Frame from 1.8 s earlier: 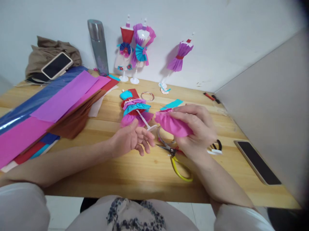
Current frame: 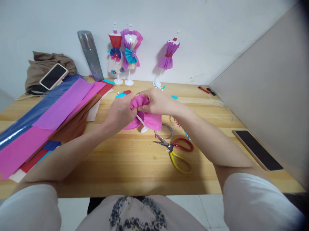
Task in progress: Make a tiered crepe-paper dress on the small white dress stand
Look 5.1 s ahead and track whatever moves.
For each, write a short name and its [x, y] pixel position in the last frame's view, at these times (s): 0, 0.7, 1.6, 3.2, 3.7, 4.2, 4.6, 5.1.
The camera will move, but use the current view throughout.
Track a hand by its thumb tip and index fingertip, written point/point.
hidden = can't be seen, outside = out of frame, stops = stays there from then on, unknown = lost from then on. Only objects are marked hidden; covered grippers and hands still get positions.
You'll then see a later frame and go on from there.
pleated pink crepe-paper ruffle: [144, 108] [143, 116] [139, 116] [138, 109] [135, 107] [135, 108] [138, 112] [138, 113]
left hand: [134, 107]/[137, 107] [131, 119]/[134, 117] [128, 118]/[129, 120] [125, 109]/[124, 111] [122, 107]/[122, 109] [123, 107]/[123, 101] [125, 110]/[125, 115] [125, 112]/[126, 114]
right hand: [138, 107]/[138, 105] [149, 118]/[144, 112] [144, 114]/[143, 115] [145, 107]/[142, 102] [145, 102]/[141, 104] [146, 103]/[140, 104] [142, 107]/[136, 104] [143, 109]/[139, 107]

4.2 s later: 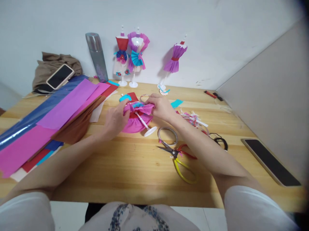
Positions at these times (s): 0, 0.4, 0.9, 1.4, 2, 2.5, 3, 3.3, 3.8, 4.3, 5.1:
pleated pink crepe-paper ruffle: [139, 110] [142, 115] [142, 116] [143, 115] [142, 116] [142, 114] [142, 117] [141, 117] [141, 117] [141, 116] [133, 117]
left hand: [126, 110]/[127, 103] [128, 113]/[129, 118] [128, 114]/[129, 116] [128, 114]/[130, 118] [129, 114]/[128, 114] [126, 113]/[126, 110] [128, 113]/[129, 116] [128, 113]/[129, 115] [127, 113]/[129, 114] [128, 113]/[129, 113] [128, 114]/[131, 110]
right hand: [150, 106]/[144, 107] [147, 110]/[140, 107] [147, 112]/[143, 109] [147, 112]/[144, 109] [149, 115]/[144, 106] unknown

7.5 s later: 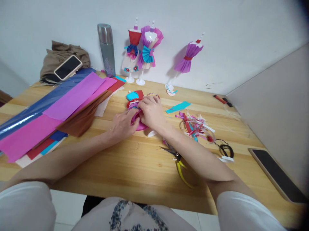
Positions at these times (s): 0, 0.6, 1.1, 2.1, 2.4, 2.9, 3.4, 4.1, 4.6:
pleated pink crepe-paper ruffle: [138, 116] [137, 114] [137, 114] [145, 119] [145, 119] [142, 115] [151, 115] [144, 123] [137, 120]
small white dress stand with tiered red, teal and pink dress: [138, 110] [137, 110] [137, 110] [141, 110] [141, 111] [137, 111] [142, 113] [138, 116] [136, 116]
left hand: [137, 118]/[138, 114] [134, 119]/[132, 107] [136, 110]/[134, 111] [132, 118]/[127, 115] [121, 114]/[119, 117] [106, 103]/[108, 106] [130, 117]/[127, 111] [125, 120]/[126, 119] [126, 118]/[124, 118]
right hand: [140, 109]/[137, 109] [139, 110]/[138, 110] [139, 113]/[136, 112] [164, 116]/[160, 116] [156, 131]/[152, 131] [142, 132]/[143, 135] [146, 139]/[150, 139] [148, 125]/[149, 127] [136, 111]/[132, 113]

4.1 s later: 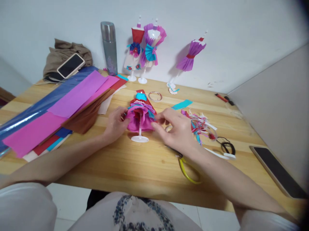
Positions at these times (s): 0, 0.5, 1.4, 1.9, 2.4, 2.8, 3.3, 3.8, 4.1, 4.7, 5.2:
pleated pink crepe-paper ruffle: [147, 120] [140, 118] [143, 114] [143, 115] [141, 119] [141, 118] [141, 116] [144, 117] [145, 117] [142, 118] [147, 117]
left hand: [129, 117]/[130, 117] [129, 115]/[127, 115] [130, 114]/[130, 118] [131, 113]/[131, 108] [131, 112]/[132, 114] [132, 111]/[134, 112] stops
right hand: [152, 121]/[153, 124] [139, 109]/[136, 111] [139, 108]/[140, 111] [140, 110]/[139, 112] [138, 114]/[135, 118] [142, 113]/[133, 115] [143, 112]/[135, 114] [146, 113]/[139, 116] [145, 113]/[137, 117] [138, 114]/[135, 116] [144, 106]/[142, 108]

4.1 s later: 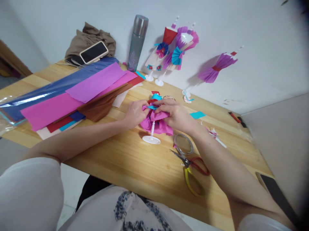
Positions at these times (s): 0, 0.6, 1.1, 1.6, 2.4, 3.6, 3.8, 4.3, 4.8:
pleated pink crepe-paper ruffle: [159, 118] [156, 118] [162, 118] [161, 119] [162, 119] [163, 120] [162, 120] [162, 121] [164, 121]
left hand: [148, 108]/[149, 111] [148, 108]/[148, 112] [148, 108]/[148, 111] [152, 110]/[149, 111] [149, 113]/[153, 113] [151, 115]/[155, 115] [153, 116]/[154, 118] [151, 116]/[156, 112] [154, 115]/[156, 117]
right hand: [161, 114]/[152, 116] [154, 113]/[149, 114] [162, 106]/[159, 108] [161, 106]/[160, 110] [160, 106]/[159, 110] [164, 108]/[162, 110] [166, 106]/[164, 109] [164, 112]/[164, 115] [166, 108]/[165, 111]

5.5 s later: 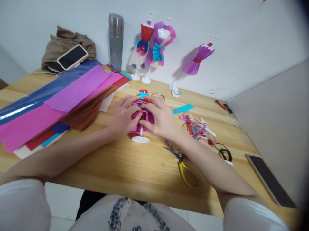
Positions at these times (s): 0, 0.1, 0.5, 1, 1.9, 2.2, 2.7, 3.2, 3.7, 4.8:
left hand: [140, 110]/[141, 111] [139, 110]/[141, 110] [129, 120]/[136, 107] [130, 114]/[132, 112] [135, 113]/[136, 117] [134, 111]/[134, 116] [137, 111]/[134, 117] unknown
right hand: [140, 120]/[139, 110] [143, 115]/[139, 111] [150, 115]/[143, 116] [141, 118]/[137, 116] [145, 118]/[141, 122] [144, 116]/[139, 118] [144, 112]/[142, 114] [146, 117]/[139, 120] [145, 117]/[139, 121] [144, 114]/[139, 116]

